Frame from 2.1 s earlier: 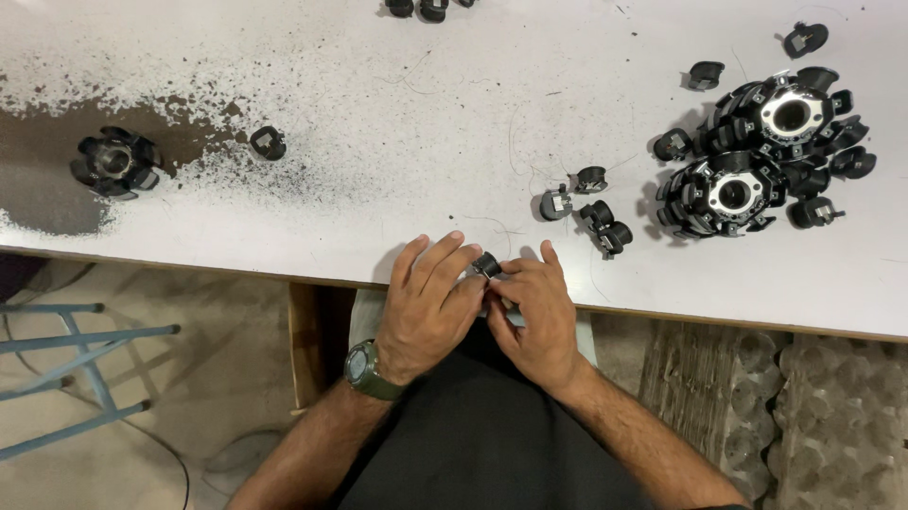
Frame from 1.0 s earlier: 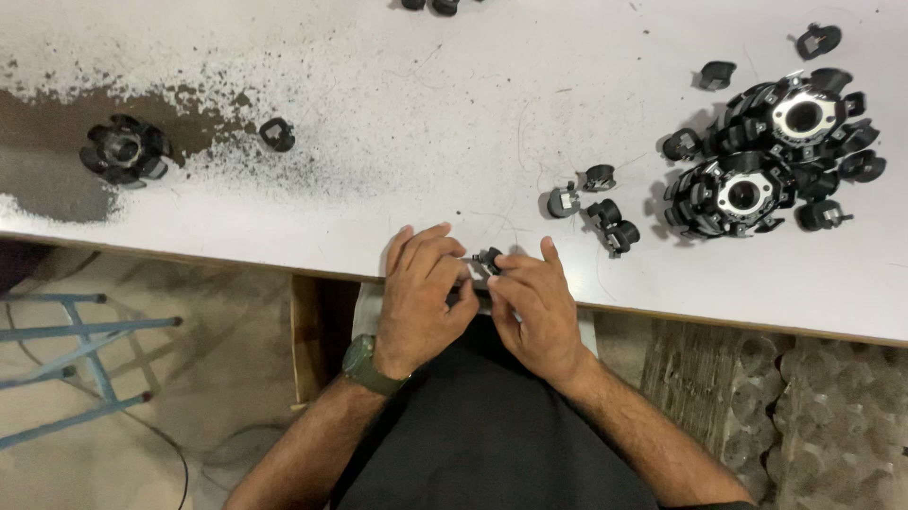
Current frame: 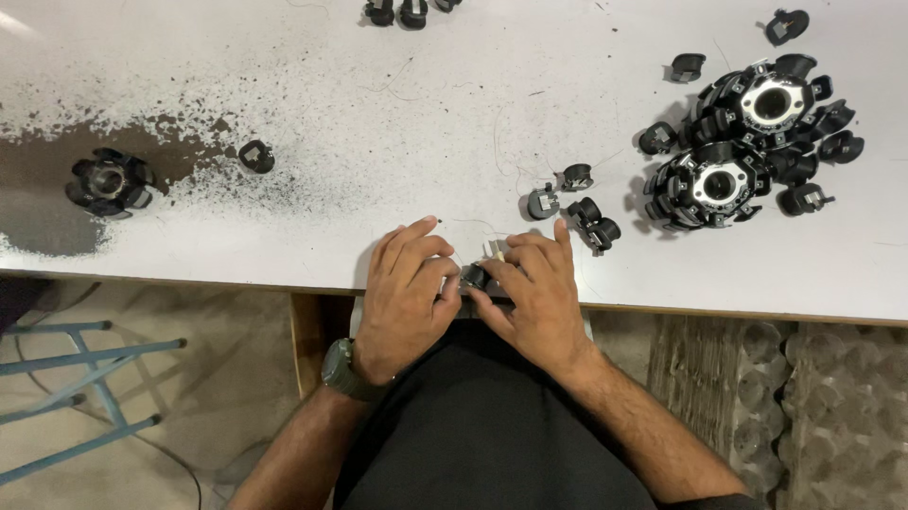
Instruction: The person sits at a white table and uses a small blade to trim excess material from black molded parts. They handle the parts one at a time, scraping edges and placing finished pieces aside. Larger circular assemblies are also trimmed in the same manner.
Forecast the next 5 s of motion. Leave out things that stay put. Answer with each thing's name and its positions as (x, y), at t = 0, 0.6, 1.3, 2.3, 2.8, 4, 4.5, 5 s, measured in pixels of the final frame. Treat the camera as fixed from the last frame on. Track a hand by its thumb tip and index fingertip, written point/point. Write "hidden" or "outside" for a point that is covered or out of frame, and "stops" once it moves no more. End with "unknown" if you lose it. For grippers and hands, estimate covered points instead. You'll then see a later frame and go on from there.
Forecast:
small blade with taped handle: (495, 251) (494, 253) (491, 293) (561, 245) (505, 250) (487, 238) (488, 243) (495, 297)
small black molded part: (475, 278) (474, 283) (482, 284) (524, 219) stops
small black molded part: (255, 156) (255, 156) (255, 156) (255, 156) (463, 263) (480, 275) stops
left hand: (453, 279)/(453, 272) (461, 278)/(457, 272) (472, 289)/(464, 288) (295, 197)/(243, 141) (471, 274)/(449, 260) (470, 293)/(447, 282) (437, 311)/(423, 302) (466, 293)/(464, 277)
right hand: (475, 296)/(485, 263) (480, 295)/(486, 264) (496, 310)/(499, 296) (551, 262)/(554, 255) (492, 305)/(498, 266) (493, 297)/(481, 257) (496, 281)/(484, 256) (492, 305)/(496, 292)

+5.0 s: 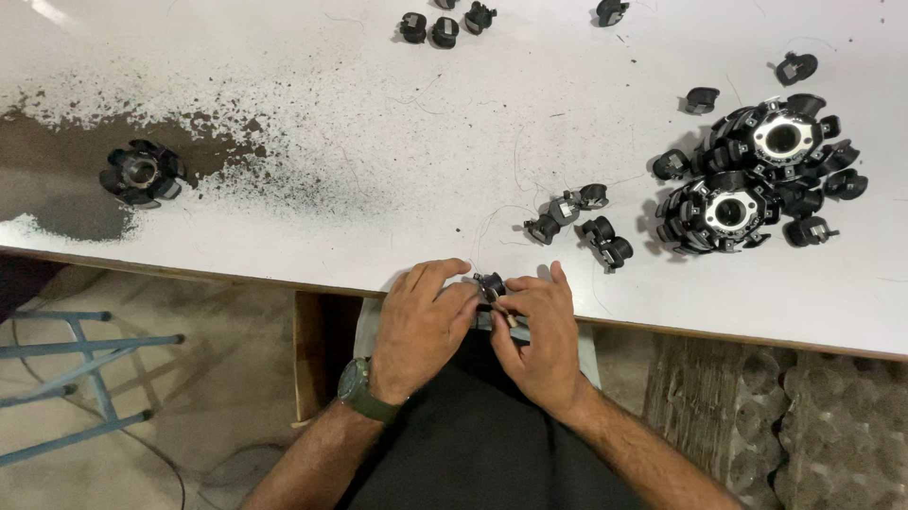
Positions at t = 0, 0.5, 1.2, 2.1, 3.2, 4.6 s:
small blade with taped handle: (502, 309) (501, 302) (494, 311) (525, 255) (502, 263) (623, 257)
small black molded part: (490, 286) (490, 285) (486, 284) (489, 276) (484, 286) (516, 245)
left hand: (473, 303)/(473, 287) (478, 305)/(478, 298) (476, 300)/(475, 292) (453, 285)/(485, 245) (460, 286)/(458, 278) (461, 253)/(441, 210)
right hand: (498, 317)/(504, 304) (498, 316)/(502, 303) (495, 317)/(498, 314) (502, 300)/(508, 270) (484, 305)/(492, 274) (615, 262)/(634, 257)

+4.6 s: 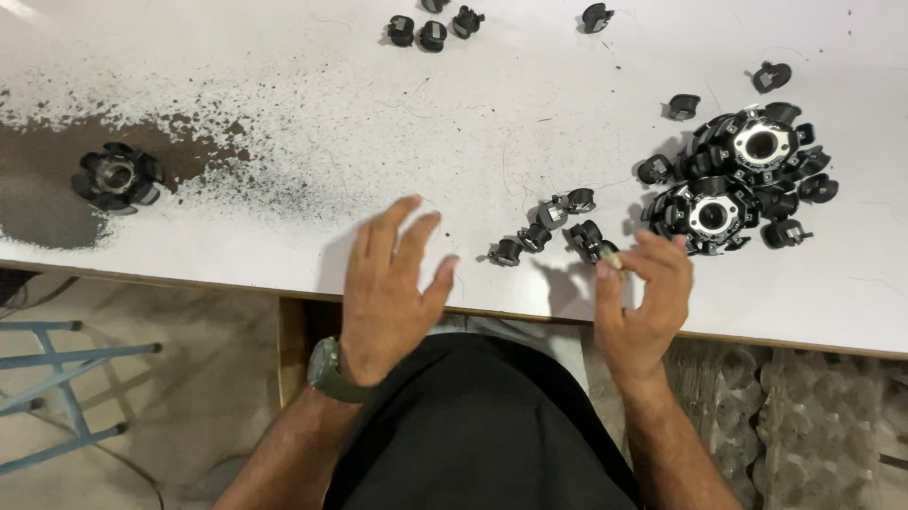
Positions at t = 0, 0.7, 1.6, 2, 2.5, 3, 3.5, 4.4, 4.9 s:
small blade with taped handle: (610, 259) (580, 284) (551, 291) (498, 264) (499, 262) (488, 304) (483, 298) (479, 302) (507, 258)
small black molded part: (552, 214) (552, 214) (468, 241) (469, 278) (473, 278) (473, 279) (475, 278) (474, 281) (473, 274)
left hand: (451, 257)/(430, 214) (581, 195)/(571, 140) (467, 264)/(452, 231) (457, 304)/(438, 252) (455, 299)/(455, 284) (460, 297)/(458, 287) (464, 301)/(466, 296) (459, 299)/(464, 292) (457, 275)/(457, 270)
right hand: (602, 264)/(620, 259) (573, 286)/(587, 282) (544, 305)/(553, 292) (471, 314)/(487, 273) (472, 299)/(492, 274) (484, 308)/(489, 298) (482, 311)/(488, 300) (483, 307)/(479, 305) (483, 304)/(496, 270)

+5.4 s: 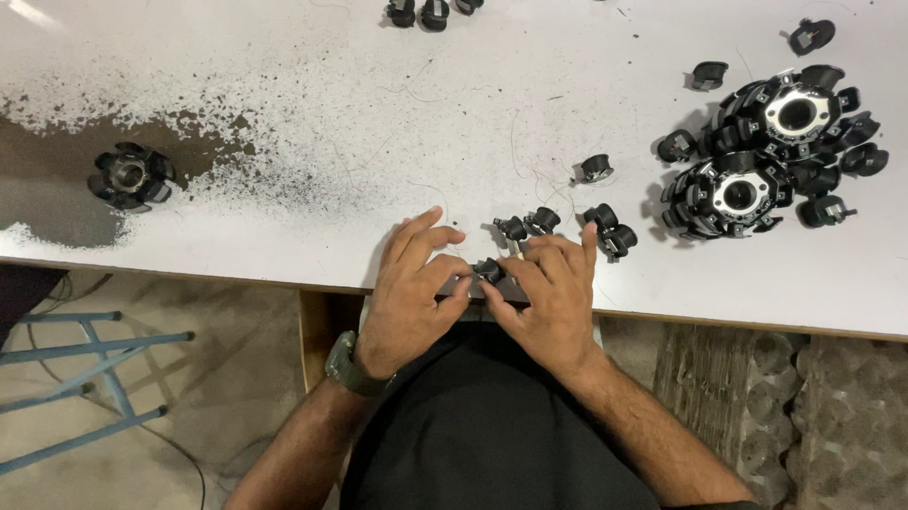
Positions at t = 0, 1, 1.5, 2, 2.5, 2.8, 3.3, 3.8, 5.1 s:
small blade with taped handle: (514, 251) (500, 303) (509, 283) (586, 213) (586, 229) (733, 260) outside (811, 98) (655, 75)
small black molded part: (488, 271) (496, 279) (508, 269) (537, 257) hidden hidden hidden hidden hidden
stack of black circular stator cores: (726, 197) (726, 197) (726, 197) (726, 197) (726, 197) (726, 197) (726, 197) (629, 215) (500, 111)
stack of black circular stator cores: (783, 116) (783, 116) (783, 116) (783, 116) (783, 116) (783, 116) (783, 116) (757, 145) (547, 207)
left hand: (461, 282)/(463, 279) (475, 285)/(467, 284) (492, 285)/(485, 280) (563, 300)/(548, 203) (554, 258)/(558, 234) (614, 333)/(621, 316) (812, 289)/(824, 264) (611, 243)/(641, 234) (543, 258)/(555, 170)
right hand: (488, 287)/(503, 261) (499, 309)/(503, 299) (509, 300)/(510, 289) (589, 222)/(605, 210) (592, 246)/(601, 229) (725, 256)/(753, 254) outside (820, 100)/(806, 113) (647, 61)/(665, 41)

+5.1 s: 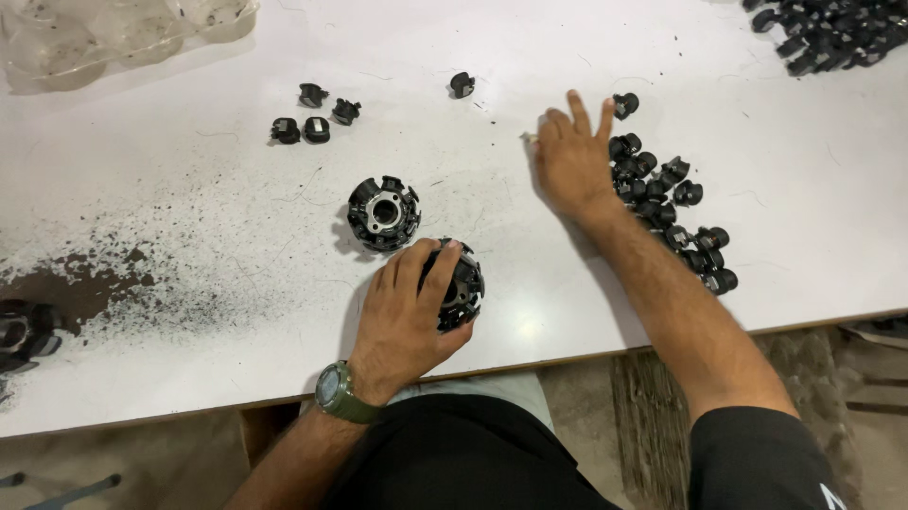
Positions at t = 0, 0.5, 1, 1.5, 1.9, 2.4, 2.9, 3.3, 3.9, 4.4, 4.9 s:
small blade with taped handle: (532, 142) (693, 83) (839, 264) (877, 243) (735, 166) (760, 200) (509, 150) (271, 388) (491, 318) (548, 271) (533, 285)
bunch of small black molded parts: (664, 201) (782, 171) (843, 176) (843, 176) (843, 176) hidden hidden hidden hidden hidden hidden
stack of black circular stator cores: (383, 214) (383, 214) (383, 214) (383, 214) (457, 186) (691, 222) (720, 230) stops
stack of black circular stator cores: (447, 285) (429, 297) (442, 295) (652, 218) (728, 185) (715, 171) stops
black circular stator core: (21, 334) (21, 334) (21, 334) (21, 334) (21, 334) (21, 334) (21, 334) (21, 334) (21, 334) (223, 283) (322, 302)
black circular stator core: hidden hidden hidden hidden hidden hidden hidden outside outside (220, 270) (322, 291)
left hand: (467, 321)/(453, 245) (451, 336)/(430, 265) (467, 333)/(449, 263) (560, 279)/(542, 200) (465, 178)/(430, 147) (471, 313)/(456, 252) (371, 198)/(342, 153) (314, 435)/(298, 391) (190, 358)/(165, 325) (231, 241)/(174, 215) (355, 328)/(314, 239)
right hand: (521, 133)/(534, 113) (692, 68)/(709, 66) (846, 262)/(855, 265) (884, 236)/(854, 240) (743, 173)/(744, 179) (755, 208)/(734, 194) (507, 143)/(510, 127) (272, 395)/(256, 372) (497, 325)/(492, 328) (554, 282)/(549, 275) (531, 294)/(541, 282)

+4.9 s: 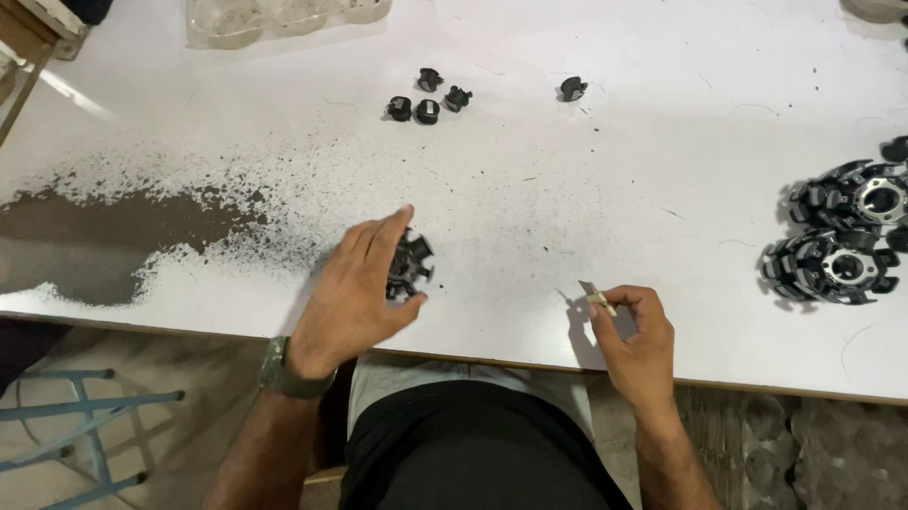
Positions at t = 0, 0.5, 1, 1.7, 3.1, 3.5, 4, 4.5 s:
small blade with taped handle: (597, 297) (548, 337) (528, 347) (527, 345) (534, 333) (533, 330) (529, 333) (526, 340)
black circular stator core: (402, 266) (380, 263) stops
black circular stator core: (402, 258) (495, 326) (494, 330) stops
left hand: (420, 302)/(402, 211) (507, 355)/(497, 306) (495, 339)/(493, 327) (501, 334)/(494, 329) (490, 322)/(492, 307) (486, 334)/(490, 315) (482, 341)/(484, 325) (480, 308)/(478, 301)
right hand: (594, 306)/(606, 297) (545, 349)/(559, 334) (523, 351)/(528, 339) (520, 346)/(526, 336) (525, 332)/(535, 323) (521, 329)/(530, 322) (517, 332)/(525, 325) (515, 343)/(523, 330)

